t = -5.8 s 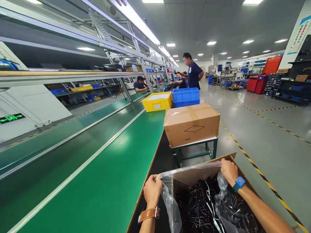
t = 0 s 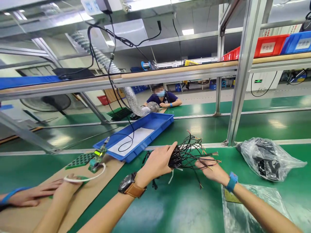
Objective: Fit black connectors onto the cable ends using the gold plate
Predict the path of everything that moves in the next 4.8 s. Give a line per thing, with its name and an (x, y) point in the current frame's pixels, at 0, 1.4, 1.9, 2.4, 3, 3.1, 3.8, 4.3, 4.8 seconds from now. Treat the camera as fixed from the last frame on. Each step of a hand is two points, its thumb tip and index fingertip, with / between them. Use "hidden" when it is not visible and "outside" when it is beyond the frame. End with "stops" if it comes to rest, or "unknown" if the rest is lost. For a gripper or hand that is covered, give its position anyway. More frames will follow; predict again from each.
tied bundle of black cables: (175, 159) (183, 171) stops
single black cable: hidden (205, 168) (222, 184) (222, 185) (220, 185) (219, 186) (222, 185) stops
left hand: (169, 167)/(177, 145) (201, 160)/(202, 162) (218, 183)/(219, 189) (221, 186)/(222, 190) (218, 182)/(216, 191) (218, 183)/(215, 191) (219, 185)/(219, 191) stops
right hand: (195, 165)/(195, 171) (231, 204)/(227, 176) (259, 168)/(261, 171) (259, 170)/(257, 168) (259, 163)/(257, 162) (255, 164)/(253, 164) (235, 184)/(232, 186) (234, 186)/(232, 188) (234, 190)/(231, 191)

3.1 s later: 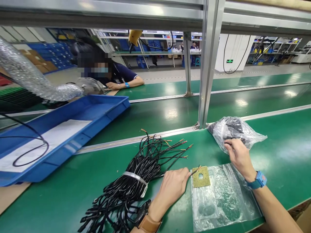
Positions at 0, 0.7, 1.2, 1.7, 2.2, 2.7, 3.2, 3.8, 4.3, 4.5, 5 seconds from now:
small black connector: (225, 143) hidden hidden hidden (206, 168) (202, 169) (200, 173) (200, 174) (199, 176) (200, 175) (197, 179)
left hand: (188, 172)/(185, 181) (189, 175)/(189, 181) (187, 175)/(188, 181) (189, 177)/(188, 182) (189, 177)/(189, 181) (196, 176)/(198, 181) (193, 175)/(196, 180) (194, 176)/(196, 182) (195, 178)/(197, 181) (192, 179)/(195, 176) (190, 178)/(192, 187)
right hand: (225, 146)/(223, 146) (205, 170)/(202, 173) (204, 174)/(201, 175) (204, 179)/(201, 180) (206, 170)/(203, 172) (203, 169)/(200, 169) (202, 172)/(199, 173) (201, 174)/(199, 175) (201, 176)/(197, 178) (202, 176)/(199, 175) (198, 179)/(198, 183)

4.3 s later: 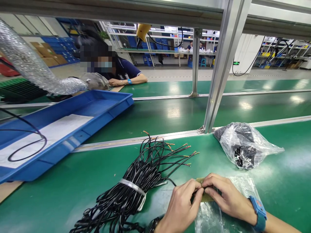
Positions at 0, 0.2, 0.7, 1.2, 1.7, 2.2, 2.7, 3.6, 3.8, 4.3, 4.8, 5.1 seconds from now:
single black cable: (195, 191) (194, 189) (196, 191) (195, 189) (194, 189) (194, 190) (193, 192) (191, 190) (191, 191) (192, 191) (184, 210) (178, 226)
small black connector: (204, 188) (205, 187) (202, 191) (201, 189) (200, 190) (200, 191) (199, 191) (200, 190) (200, 191) (199, 193) (193, 205) (189, 214)
left hand: (199, 191)/(201, 194) (196, 190)/(199, 188) (194, 190)/(196, 201) (194, 189)/(195, 195) (195, 187)/(194, 197) (194, 189)/(193, 198) (194, 189)/(193, 200) (193, 191)/(195, 196) (192, 190)/(192, 199) (192, 191)/(192, 200) (183, 193)/(187, 199) (181, 169)/(185, 165)
right hand: (207, 189)/(203, 191) (207, 189)/(204, 187) (203, 193)/(202, 196) (203, 192)/(202, 191) (202, 193)/(199, 194) (202, 194)/(202, 194) (201, 194)/(201, 196) (199, 194)/(201, 195) (199, 195)/(201, 195) (197, 197)/(198, 198) (238, 150)/(239, 158) (236, 155)/(233, 156)

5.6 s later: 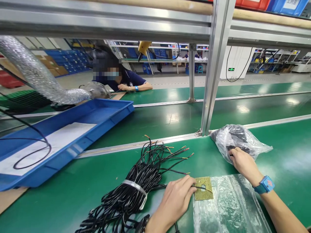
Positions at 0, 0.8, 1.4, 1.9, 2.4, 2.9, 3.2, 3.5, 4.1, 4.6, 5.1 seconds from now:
small black connector: hidden (228, 152) hidden hidden hidden hidden hidden (210, 175) (206, 184) (205, 186) (204, 188)
left hand: (192, 186)/(195, 188) (192, 186)/(193, 194) (190, 188)/(193, 193) (188, 189)/(192, 195) (191, 190)/(192, 197) (192, 196)/(194, 201) (192, 195)/(193, 202) (194, 193)/(196, 195) (198, 188)/(201, 194) (198, 189)/(201, 196) (198, 188)/(201, 196)
right hand: (233, 155)/(232, 157) (227, 156)/(225, 153) (204, 195)/(203, 199) (207, 190)/(204, 193) (207, 192)/(205, 195) (208, 200)/(205, 201) (207, 201)/(204, 203) (213, 177)/(208, 179) (207, 186)/(204, 185) (206, 188)/(204, 187) (206, 190)/(203, 190)

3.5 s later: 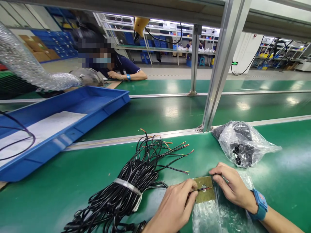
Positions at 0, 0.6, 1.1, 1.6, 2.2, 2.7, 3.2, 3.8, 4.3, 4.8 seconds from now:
small black connector: (212, 175) (207, 185) (206, 186) (205, 188) (205, 187) (203, 189) (200, 193) (200, 191) (198, 191) (197, 194)
left hand: (194, 192)/(196, 195) (199, 188)/(202, 195) (198, 189)/(201, 197) (198, 189)/(201, 197) (199, 194)/(201, 192) (195, 191)/(200, 195) (191, 192)/(194, 204) (192, 190)/(192, 200) (192, 189)/(192, 197) (192, 191)/(191, 200)
right hand: (215, 178)/(210, 179) (208, 188)/(205, 185) (207, 189)/(204, 187) (207, 191)/(203, 191) (204, 190)/(202, 189) (204, 191)/(202, 191) (202, 195)/(200, 199) (202, 193)/(202, 194) (199, 194)/(199, 196) (199, 197)/(199, 200)

